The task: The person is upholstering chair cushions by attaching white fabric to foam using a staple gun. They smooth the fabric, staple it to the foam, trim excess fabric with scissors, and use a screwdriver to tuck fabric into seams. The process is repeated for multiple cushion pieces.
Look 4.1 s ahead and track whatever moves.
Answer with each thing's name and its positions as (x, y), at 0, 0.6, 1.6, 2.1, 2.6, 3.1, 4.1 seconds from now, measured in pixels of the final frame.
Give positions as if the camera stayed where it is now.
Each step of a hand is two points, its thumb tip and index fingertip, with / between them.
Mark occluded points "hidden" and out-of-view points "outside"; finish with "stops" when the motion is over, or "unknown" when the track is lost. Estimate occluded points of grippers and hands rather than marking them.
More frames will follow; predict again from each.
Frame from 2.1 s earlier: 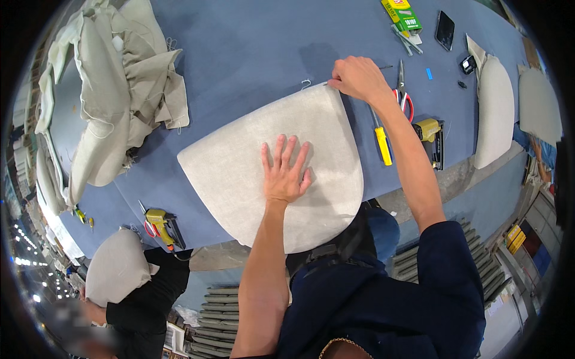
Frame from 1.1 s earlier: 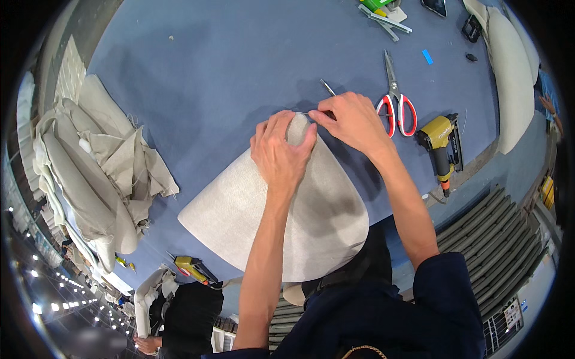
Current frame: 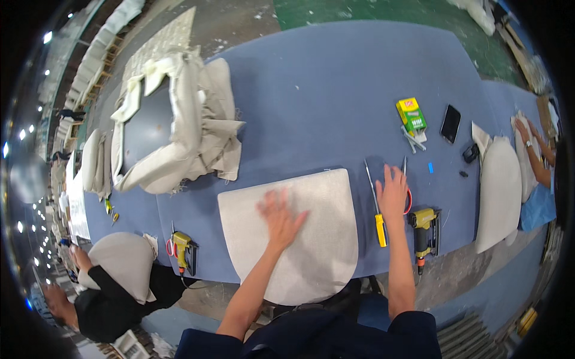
cream upholstered seat cushion: (291, 233) (300, 220) (294, 91) stops
cream seat cushion with black base and loose fabric: (155, 126) (155, 126) (155, 126) (156, 119) (140, 224) (185, 254) (265, 295)
left hand: (305, 214)/(281, 190) (247, 246)/(240, 240) (265, 211)/(238, 194) (193, 139)/(190, 126) (130, 282)/(96, 284) (173, 305)/(162, 294) (240, 346)/(205, 313)
right hand: (378, 181)/(383, 173) (376, 228)/(369, 227) (355, 242)/(354, 245) (344, 246)/(349, 244) (269, 279)/(264, 248) (214, 297)/(181, 280) (276, 340)/(273, 273)

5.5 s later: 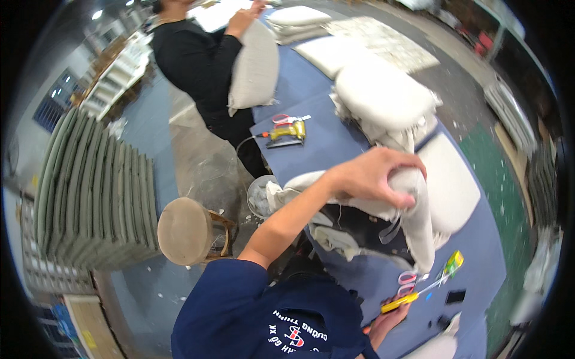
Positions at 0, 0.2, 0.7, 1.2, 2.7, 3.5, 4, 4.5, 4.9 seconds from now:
cream seat cushion with black base and loose fabric: (368, 215) (373, 215) (383, 218) (380, 219) (381, 220) (388, 223) (393, 228) (385, 227) (385, 224)
yellow-handled screwdriver: (409, 299) (416, 284) (399, 290) (391, 300) (381, 309) (377, 316) (383, 317) (404, 273) (370, 263)
left hand: (407, 204)/(418, 178) (402, 198)/(416, 174) (405, 210)/(424, 186) (400, 211)/(421, 189) (401, 218)/(422, 193) (406, 224)/(427, 198) (417, 234)/(434, 206) (409, 224)/(426, 196) (410, 216)/(428, 192)
right hand: (407, 300)/(407, 293) (404, 290)/(412, 283) (386, 307)/(405, 296) (380, 317)/(389, 304) (371, 327)/(377, 312) (367, 333)/(371, 318) (374, 330)/(382, 320) (392, 276)/(401, 281) (375, 272)/(348, 274)

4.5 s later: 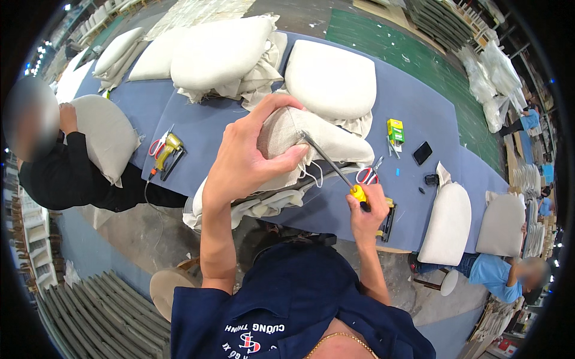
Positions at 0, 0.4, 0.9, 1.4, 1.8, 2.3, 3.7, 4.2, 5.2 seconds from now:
cream seat cushion with black base and loose fabric: (287, 166) (290, 162) (281, 168) (261, 165) (254, 163) (237, 153) (229, 150) (239, 159) (255, 92)
yellow-handled screwdriver: (350, 185) (311, 202) (314, 191) (304, 194) (312, 195) (312, 193) (349, 211) stops
left hand: (303, 148)/(299, 108) (298, 140)/(299, 103) (286, 153)/(295, 114) (267, 150)/(275, 109) (258, 149)/(274, 121) (247, 143)/(274, 117) (225, 93)/(237, 107) (252, 79)/(268, 95) (261, 45)/(278, 62)
right hand: (343, 195)/(356, 192) (322, 206)/(304, 223) (323, 183)/(309, 209) (310, 196)/(305, 217) (320, 192)/(322, 220) (320, 215)/(322, 204) (352, 204)/(359, 197) (286, 145)/(261, 117) (269, 55)/(279, 70)

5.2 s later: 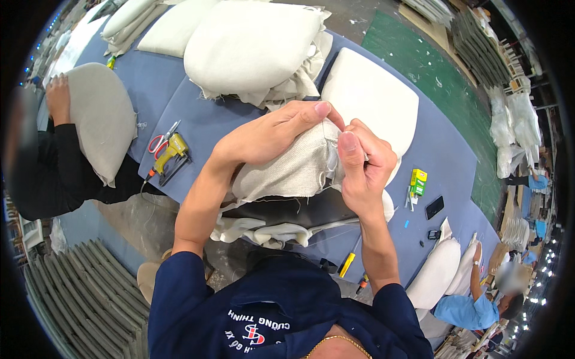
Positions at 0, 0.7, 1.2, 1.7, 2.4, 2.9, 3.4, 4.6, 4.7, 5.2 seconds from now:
cream seat cushion with black base and loose fabric: (301, 184) (311, 207) (318, 314) (294, 256) (310, 309) (331, 276) (345, 260) (320, 323) (318, 318) (320, 313)
small blue plastic strip: (406, 223) (406, 223) (406, 223) (406, 223) (406, 223) (406, 223) (401, 217) (378, 322) stops
left hand: (328, 107)/(339, 127) (323, 204)/(345, 160) (326, 331)/(361, 283) (296, 258)/(325, 210) (320, 345)/(338, 313) (272, 327)/(240, 308) (270, 303)/(271, 271) (357, 330)/(399, 305) stops
right hand: (337, 135)/(342, 155) (336, 197)/(345, 205) (329, 327)/(351, 325) (322, 271)/(337, 270) (321, 341)/(340, 339) (389, 237)/(389, 237) (399, 218)/(402, 220) (379, 325)/(386, 330) stops

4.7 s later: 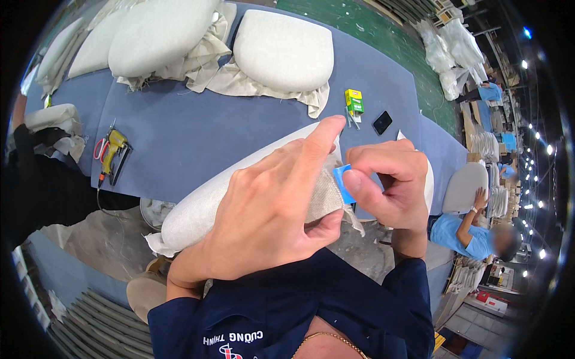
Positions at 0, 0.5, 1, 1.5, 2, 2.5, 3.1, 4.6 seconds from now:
cream seat cushion with black base and loose fabric: (252, 188) (255, 186) (229, 147) (225, 120) (211, 66) (219, 71) (295, 150) (209, 175)
small blue plastic strip: (343, 184) (349, 192) (335, 166) (334, 162) (333, 157) (332, 151) stops
yellow pneumatic staple gun: (350, 184) (350, 184) (350, 184) (350, 184) (350, 184) (350, 184) (350, 184) (313, 190)
left hand: (320, 208)/(337, 122) (319, 213)/(341, 134) (220, 123)/(236, 80) (234, 84)/(243, 56) (223, 52)/(228, 33) (235, 57)/(236, 35) (260, 191)/(274, 151) (242, 110)/(256, 78)
right hand: (339, 178)/(357, 186) (342, 182)/(357, 188) (333, 162)/(332, 168) (245, 83)/(265, 74) (235, 32)/(252, 49) (236, 64)/(262, 70) (325, 162)/(327, 161) (321, 174)/(311, 118)

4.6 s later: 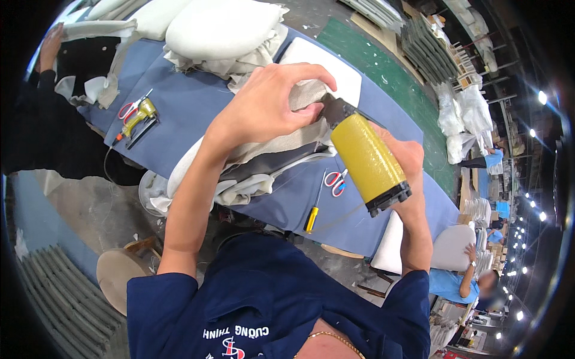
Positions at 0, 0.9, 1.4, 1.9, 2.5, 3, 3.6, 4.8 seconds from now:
cream seat cushion with black base and loose fabric: (265, 148) (297, 139) (258, 187) (257, 169) (299, 126) (303, 94) (288, 93) (273, 118)
yellow pneumatic staple gun: (367, 157) (376, 198) (352, 197) (350, 205) stops
wad of white stuffing: hidden hidden hidden hidden hidden hidden (230, 144) (373, 37)
left hand: (310, 107)/(328, 87) (280, 133)/(293, 90) (222, 229)/(190, 161) (236, 216)/(214, 168) (257, 148)/(248, 106) (256, 52)/(284, 32) (272, 71)/(255, 37) (271, 141)/(264, 85)
right hand: (356, 168)/(359, 125) (358, 206)/(359, 170) (344, 207)/(352, 194) (318, 153)/(311, 152) (355, 130)/(349, 123) (321, 124)/(316, 118) (236, 158)/(246, 141) (371, 45)/(374, 46)

